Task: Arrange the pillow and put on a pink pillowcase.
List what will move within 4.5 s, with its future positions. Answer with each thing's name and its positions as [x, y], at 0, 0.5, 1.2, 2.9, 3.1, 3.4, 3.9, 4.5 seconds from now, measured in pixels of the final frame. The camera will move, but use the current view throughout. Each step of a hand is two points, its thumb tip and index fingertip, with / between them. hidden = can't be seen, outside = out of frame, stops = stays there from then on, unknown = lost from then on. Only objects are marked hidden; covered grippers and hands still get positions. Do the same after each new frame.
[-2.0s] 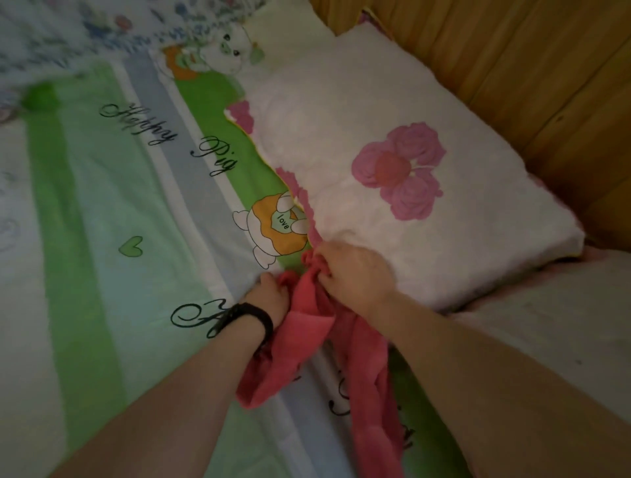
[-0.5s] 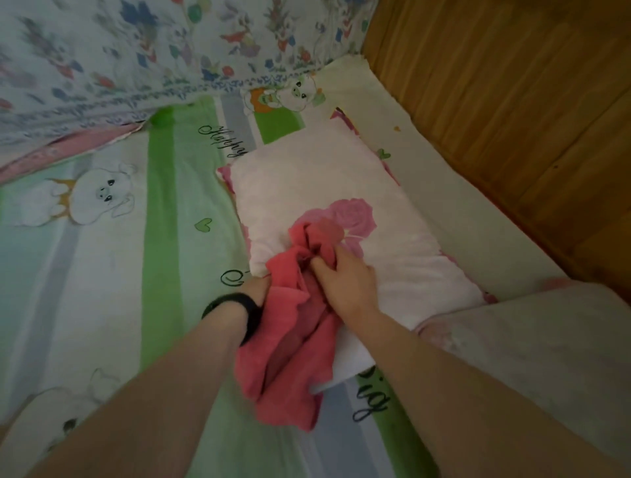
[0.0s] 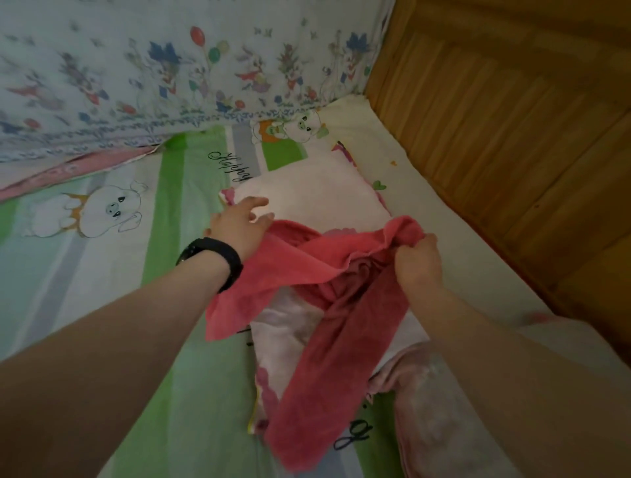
pink pillowcase: [330, 301] [336, 304] [331, 267] [337, 280] [328, 281] [319, 268] [319, 266] [337, 290]
left hand: [270, 214]/[267, 203] [279, 267]/[276, 241] [305, 190]/[293, 157] [317, 320]/[319, 328] [332, 324]/[337, 332] [268, 262]/[304, 282] [271, 274]/[275, 280] [262, 336]/[247, 347]
right hand: [406, 250]/[417, 244] [333, 275]/[334, 266] [340, 207]/[344, 185] [382, 296]/[380, 300] [347, 287]/[347, 287] [362, 263]/[342, 285] [346, 272]/[347, 262] [455, 288]/[455, 271]

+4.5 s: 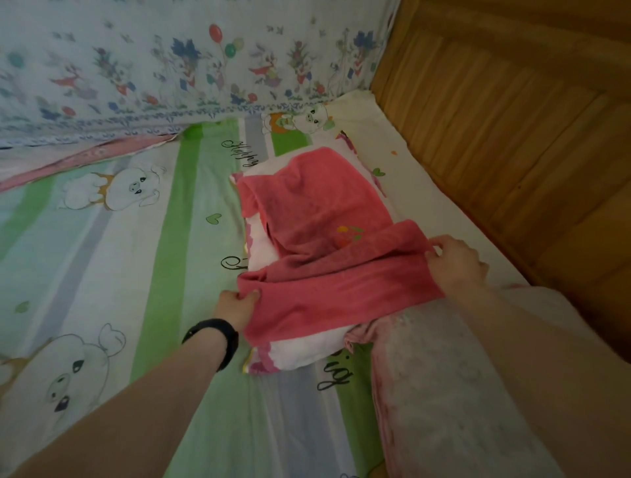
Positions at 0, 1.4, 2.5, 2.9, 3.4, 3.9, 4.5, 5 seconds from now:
pink pillowcase: [325, 251] [324, 251] [334, 248] [331, 246] [333, 263] [329, 259] [338, 263] [349, 245]
left hand: [258, 288]/[245, 300] [310, 211]/[290, 179] [306, 339]/[296, 336] [259, 344]/[269, 324] [260, 303]/[259, 298] [263, 274]/[256, 274] [343, 228]/[345, 219] [370, 192]/[342, 184]
right hand: [431, 252]/[434, 238] [325, 208]/[330, 174] [363, 331]/[367, 299] [408, 289]/[396, 285] [400, 266]/[391, 266] [380, 250]/[381, 241] [398, 222]/[409, 217] [379, 238]/[391, 239]

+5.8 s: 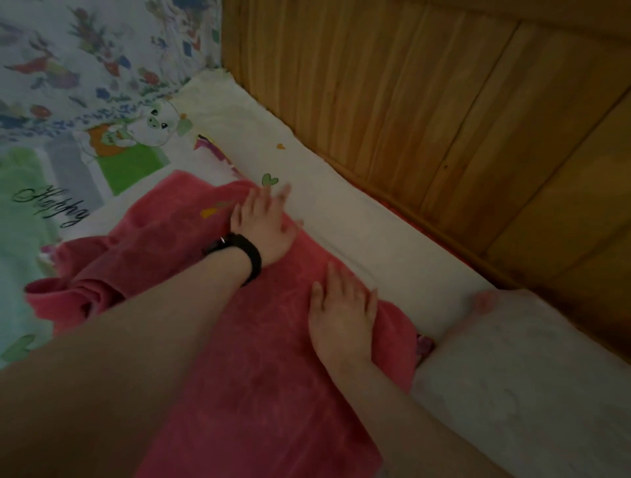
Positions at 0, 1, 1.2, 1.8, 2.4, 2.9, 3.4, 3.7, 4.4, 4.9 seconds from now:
pink pillowcase: [256, 325] [223, 304] [228, 309] [194, 223] [205, 250] [184, 252] [170, 264] [185, 271] [194, 266] [185, 266]
left hand: [298, 220]/[283, 185] [170, 212]/[161, 217] [167, 212]/[160, 213] [145, 92]/[143, 72] [136, 179]/[124, 181] [100, 238]/[76, 246] [66, 210]/[20, 187] [110, 231]/[86, 229] [193, 190]/[181, 174] [231, 223]/[214, 190]
right hand: [322, 280]/[339, 256] [226, 243]/[247, 211] [227, 242]/[248, 207] [205, 109]/[201, 108] [193, 169]/[192, 152] [144, 179]/[143, 181] [99, 191]/[96, 161] [115, 224]/[117, 202] [245, 170]/[257, 163] [242, 184]/[245, 166]

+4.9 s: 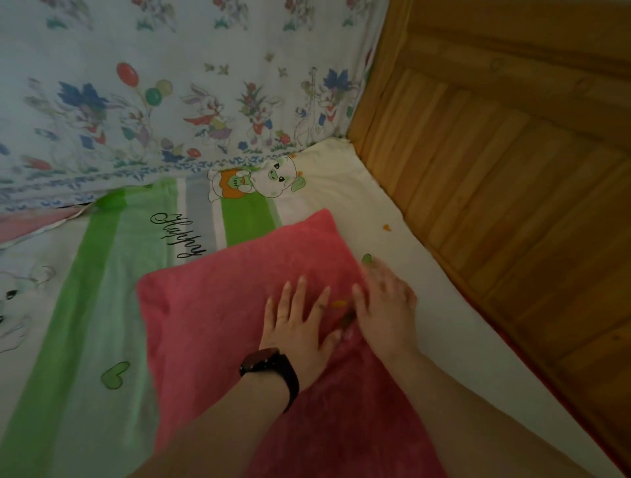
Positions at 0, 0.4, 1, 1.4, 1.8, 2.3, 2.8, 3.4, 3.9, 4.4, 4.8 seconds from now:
white pillow with pink rose print: [292, 358] [292, 358] [292, 358] [292, 358] [292, 358] [292, 358] [292, 358] [292, 358] [299, 382] [308, 411] [316, 396]
pink pillowcase: [281, 355] [288, 424] outside outside outside outside outside outside outside [305, 465] [317, 423]
left hand: [338, 324]/[328, 282] outside/[310, 423] outside outside outside outside outside outside outside [217, 432]/[163, 460] [236, 393]/[215, 381]
right hand: [357, 283]/[362, 260] [399, 402]/[406, 367] outside outside outside outside outside outside outside [345, 418]/[405, 371] [380, 370]/[401, 362]

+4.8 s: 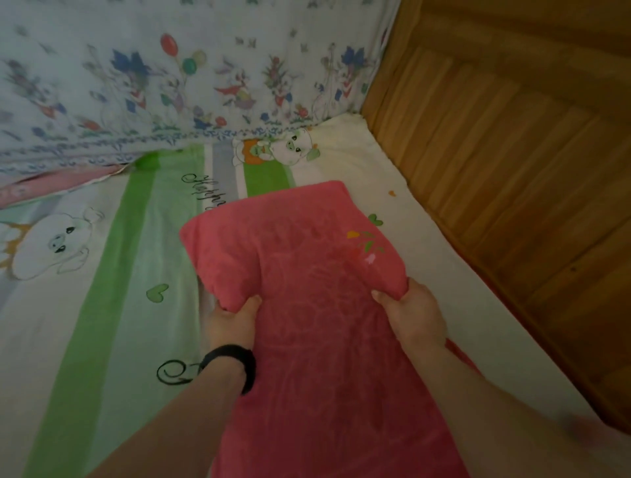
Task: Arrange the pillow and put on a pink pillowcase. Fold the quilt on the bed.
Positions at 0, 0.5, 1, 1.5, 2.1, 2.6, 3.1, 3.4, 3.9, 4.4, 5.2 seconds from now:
white pillow with pink rose print: [320, 325] [396, 272] [394, 279] [397, 281] [397, 281] [397, 281] hidden hidden hidden hidden hidden
pink pillowcase: [320, 330] [397, 276] [395, 282] [398, 298] stops
left hand: [259, 292]/[242, 286] [344, 230]/[328, 230] [337, 261]/[298, 276] [386, 267]/[345, 238] [397, 317]/[377, 281] outside/[158, 458] outside outside outside outside unknown
right hand: [374, 287]/[392, 286] [460, 249]/[480, 255] [450, 256]/[493, 239] [429, 262]/[446, 237] [433, 279]/[447, 258] outside/[248, 439] outside outside outside outside unknown

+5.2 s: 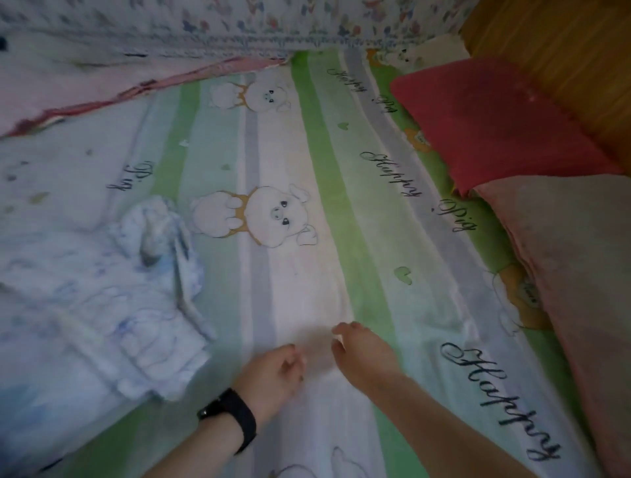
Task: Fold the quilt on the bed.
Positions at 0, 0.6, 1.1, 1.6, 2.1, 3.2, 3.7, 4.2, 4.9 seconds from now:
white quilt with blue flowers: [94, 320] [94, 320] [111, 357] [168, 416] [187, 378] [186, 350] [143, 296] [174, 320] [145, 306]
left hand: [307, 362]/[316, 365] outside outside outside outside [66, 269]/[68, 266] outside outside outside
right hand: [335, 339]/[335, 327] outside/[14, 317] outside/[41, 393] [36, 458]/[106, 392] [87, 400]/[98, 307] [139, 284]/[170, 290] [15, 175]/outside [30, 276]/[53, 244] [23, 450]/[79, 389]

